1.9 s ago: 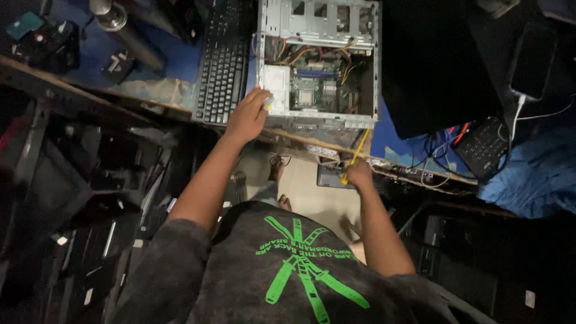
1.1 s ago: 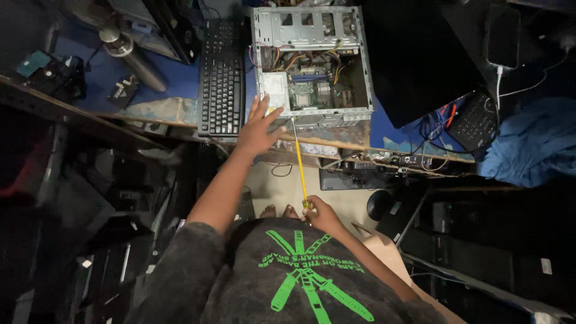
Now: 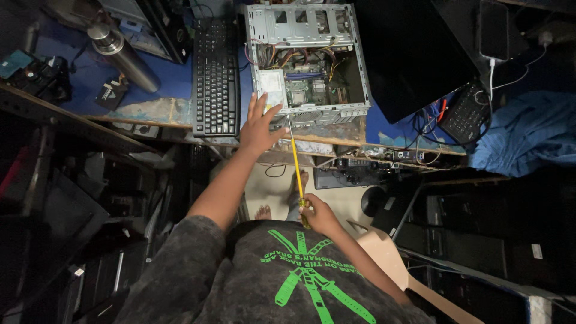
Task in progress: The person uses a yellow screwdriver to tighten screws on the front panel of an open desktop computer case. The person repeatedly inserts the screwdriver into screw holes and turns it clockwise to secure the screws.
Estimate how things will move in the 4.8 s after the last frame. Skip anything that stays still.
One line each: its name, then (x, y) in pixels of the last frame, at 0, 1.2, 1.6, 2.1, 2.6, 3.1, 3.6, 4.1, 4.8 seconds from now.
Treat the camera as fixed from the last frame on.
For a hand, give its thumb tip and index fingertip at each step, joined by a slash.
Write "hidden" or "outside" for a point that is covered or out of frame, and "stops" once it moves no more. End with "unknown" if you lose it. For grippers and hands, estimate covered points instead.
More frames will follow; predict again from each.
left hand: (286, 132)/(281, 107) (285, 131)/(281, 105) (286, 129)/(282, 104) (294, 147)/(295, 145) (297, 146)/(299, 145) (300, 151)/(301, 154) (304, 152)/(305, 154) (296, 151)/(297, 154) (295, 172)/(296, 177)
right hand: (300, 210)/(300, 202) (298, 210)/(297, 201) (296, 209)/(298, 202) (296, 206)/(302, 200) (309, 208)/(296, 207) (307, 204)/(298, 207) (312, 205)/(303, 210) (297, 164)/(292, 170) (294, 149)/(286, 150)

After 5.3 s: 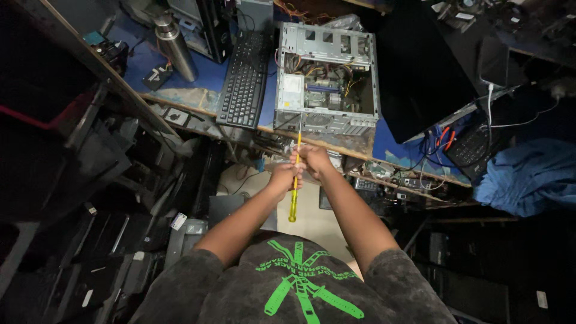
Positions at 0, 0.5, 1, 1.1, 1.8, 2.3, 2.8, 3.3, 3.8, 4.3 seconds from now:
left hand: (300, 166)/(302, 172) (297, 164)/(300, 170) (295, 166)/(297, 168) (296, 165)/(298, 169) (298, 171)/(303, 189) (301, 183)/(310, 184) (298, 170)/(300, 176) (299, 171)/(299, 171) stops
right hand: (299, 149)/(295, 149) (297, 147)/(294, 152) (299, 141)/(293, 140) (300, 137)/(295, 134) (297, 134)/(295, 136) (303, 140)/(298, 140) (295, 144)/(297, 144) stops

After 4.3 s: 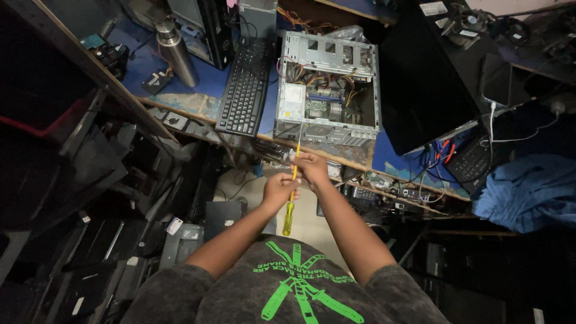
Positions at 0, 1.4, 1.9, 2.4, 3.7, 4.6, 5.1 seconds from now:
long yellow screwdriver: (294, 182) (290, 181) (282, 182) (277, 179) (285, 205) (279, 188) (277, 184)
left hand: (298, 180)/(297, 179) (294, 175)/(295, 175) (286, 180)/(286, 184) (282, 174)/(282, 180) (289, 198)/(290, 201) (282, 179)/(287, 179) (280, 178)/(285, 176)
right hand: (295, 158)/(297, 157) (301, 126)/(300, 123) (318, 132)/(314, 136) (295, 107)/(299, 103) outside (276, 215)/(275, 214) (276, 212)/(275, 212)

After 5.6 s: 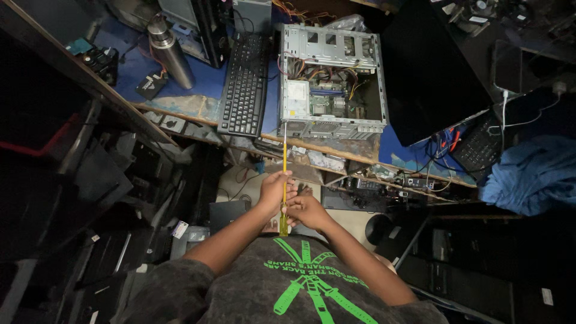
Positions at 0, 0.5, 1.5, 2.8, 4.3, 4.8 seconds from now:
right hand: (285, 210)/(283, 209) (285, 210)/(284, 209) (283, 210)/(282, 211) (283, 217)/(276, 220) (280, 212)/(277, 213) (280, 213)/(278, 211)

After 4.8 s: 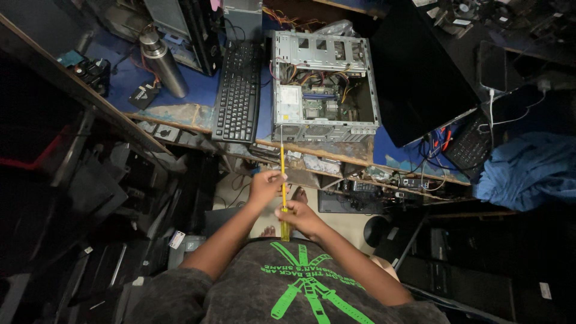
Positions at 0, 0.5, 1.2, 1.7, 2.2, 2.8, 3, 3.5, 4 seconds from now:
long yellow screwdriver: (284, 184) (281, 185) (287, 185) (298, 187) (309, 183) (299, 191) stops
left hand: (284, 176)/(285, 174) (277, 140)/(279, 145) (281, 127)/(283, 129) (285, 107)/(283, 109) (280, 111)/(277, 111) (299, 178)/(301, 174) (296, 178)/(296, 172) stops
right hand: (277, 214)/(276, 212) (273, 217)/(275, 217) (271, 212)/(285, 215) (289, 215)/(300, 216) (298, 212)/(307, 216) (293, 217)/(299, 216) (292, 217)/(297, 212) (290, 216)/(292, 213) (290, 216)/(289, 211)

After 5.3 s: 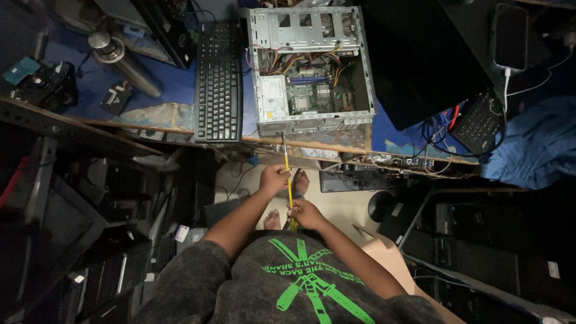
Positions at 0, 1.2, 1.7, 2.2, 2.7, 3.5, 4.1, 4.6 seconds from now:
right hand: (288, 213)/(286, 207) (288, 218)/(287, 218) stops

